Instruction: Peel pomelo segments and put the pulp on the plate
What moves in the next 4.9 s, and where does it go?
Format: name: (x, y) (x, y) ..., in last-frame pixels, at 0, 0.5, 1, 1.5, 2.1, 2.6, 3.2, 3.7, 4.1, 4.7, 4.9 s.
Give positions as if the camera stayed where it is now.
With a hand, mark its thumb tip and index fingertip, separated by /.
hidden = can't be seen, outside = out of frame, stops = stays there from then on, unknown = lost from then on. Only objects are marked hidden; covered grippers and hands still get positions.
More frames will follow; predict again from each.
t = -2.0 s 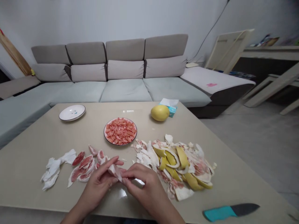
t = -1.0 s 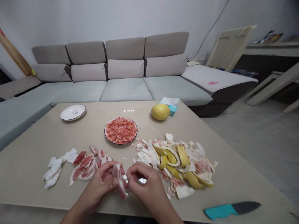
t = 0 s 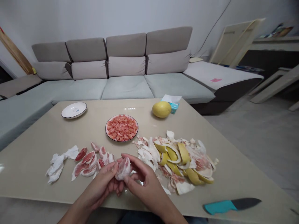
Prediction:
pink pomelo segment: (123, 169) (125, 172) (125, 171) (126, 169) (117, 172) (117, 172) (118, 179) (111, 178) (114, 176) (122, 181) (123, 177)
left hand: (120, 163)/(129, 163) (126, 184)/(125, 165) (125, 182)/(124, 164) (121, 177)/(125, 162) (118, 172)/(121, 158) (119, 174)/(119, 164) (119, 173)/(123, 164) (112, 165)/(119, 164) (115, 166)/(119, 167) (126, 188)/(127, 169) (129, 192)/(124, 167)
right hand: (125, 178)/(121, 155) (129, 176)/(121, 162) (127, 173)/(122, 157) (130, 166)/(128, 157) (124, 172)/(119, 172) (126, 173)/(122, 171) (132, 173)/(129, 179) (135, 170)/(127, 170) (128, 174)/(121, 175) (134, 172)/(130, 175) (130, 174)/(130, 174)

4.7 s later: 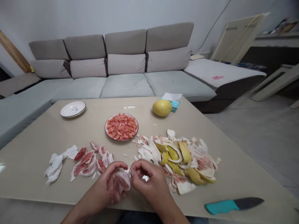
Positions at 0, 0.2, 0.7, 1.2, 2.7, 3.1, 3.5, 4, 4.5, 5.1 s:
pink pomelo segment: (121, 182) (123, 178) (119, 172) (116, 168) (106, 177) (94, 182) (100, 175) (109, 186) stops
left hand: (126, 189)/(127, 169) (129, 193)/(124, 167) (116, 175)/(123, 164) (113, 163)/(116, 161) (106, 166)/(109, 164) (96, 167)/(96, 164) (96, 166)/(105, 164) (105, 179)/(110, 165) (113, 187)/(110, 170) (114, 193)/(106, 177)
right hand: (134, 173)/(130, 175) (130, 174)/(131, 175) (135, 164)/(138, 167) (132, 167)/(134, 172) (115, 179)/(110, 170) (104, 191)/(99, 198) (142, 160)/(134, 163) (149, 153)/(145, 154) (122, 181)/(116, 181) (120, 190)/(116, 200)

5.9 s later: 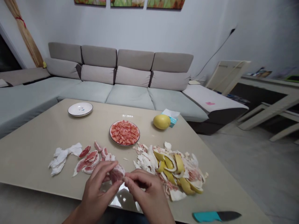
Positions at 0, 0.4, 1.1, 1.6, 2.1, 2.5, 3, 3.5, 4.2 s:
pink pomelo segment: (117, 174) (119, 176) (121, 179) (117, 175) (120, 167) (122, 168) (124, 174) (124, 175) (117, 175)
left hand: (117, 179)/(118, 163) (117, 182)/(121, 167) (120, 174)/(122, 164) (117, 165)/(118, 161) (118, 165)/(119, 158) (123, 173)/(122, 160) (127, 181)/(126, 167) (122, 178)/(122, 167) (121, 180)/(120, 169)
right hand: (125, 176)/(121, 183) (131, 182)/(129, 191) (147, 162)/(143, 166) (150, 170)/(141, 168) (126, 171)/(122, 163) (129, 170)/(128, 159) (135, 170)/(134, 171) (144, 159)/(143, 169) (126, 178)/(122, 171)

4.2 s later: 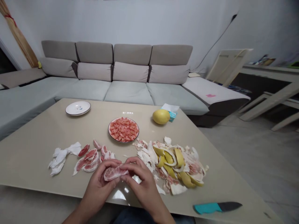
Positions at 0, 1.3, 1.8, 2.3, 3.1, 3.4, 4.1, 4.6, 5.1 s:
pink pomelo segment: (115, 173) (117, 175) (119, 183) (120, 182) (118, 178) (118, 181) (116, 184) (118, 181) (117, 185)
left hand: (119, 177)/(118, 167) (118, 173)/(120, 162) (122, 179)/(125, 166) (122, 176)/(121, 167) (120, 179)/(120, 169) (120, 179)/(121, 169) (120, 173)/(121, 166) (117, 172)/(119, 165) (119, 176)/(120, 168)
right hand: (124, 175)/(119, 169) (127, 173)/(121, 173) (128, 176)/(124, 182) (127, 176)/(122, 176) (127, 177)/(122, 177) (128, 179)/(122, 179) (125, 180)/(119, 181) (125, 181)/(119, 184) (124, 185)/(123, 192)

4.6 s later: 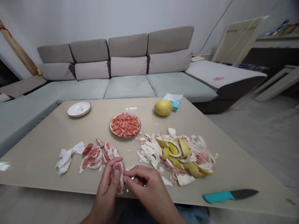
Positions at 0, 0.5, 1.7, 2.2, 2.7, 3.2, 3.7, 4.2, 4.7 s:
pink pomelo segment: (119, 176) (118, 180) (115, 176) (112, 174) (119, 173) (121, 172) (118, 168) (122, 169) (124, 172)
left hand: (117, 168)/(120, 161) (119, 171)/(121, 163) (116, 165)/(122, 161) (114, 165)/(119, 154) (123, 175)/(126, 161) (124, 174)/(122, 166) (119, 173)/(120, 168) (123, 176)/(125, 163) (125, 181)/(127, 168)
right hand: (125, 176)/(120, 179) (125, 180)/(124, 187) (131, 171)/(130, 172) (147, 154)/(149, 159) (150, 151)/(148, 151) (131, 163)/(129, 155) (129, 166)/(127, 162) (133, 169)/(126, 164) (134, 170)/(129, 173)

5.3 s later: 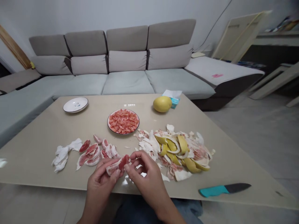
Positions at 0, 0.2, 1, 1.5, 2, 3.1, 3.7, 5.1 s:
pink pomelo segment: (118, 166) (119, 167) (117, 170) (108, 171) (116, 176) (118, 178) (119, 181) (116, 179)
left hand: (119, 169)/(118, 161) (121, 170)/(120, 162) (115, 167)/(118, 161) (106, 169)/(109, 165) (117, 171)/(117, 171) (117, 168)/(120, 172) (119, 171)/(124, 174) (116, 183)/(116, 178)
right hand: (127, 163)/(129, 162) (128, 161)/(127, 167) (131, 160)/(131, 167) (153, 143)/(154, 144) (153, 147)/(149, 149) (120, 178)/(118, 170) (122, 171)/(121, 173) (124, 176)/(122, 177)

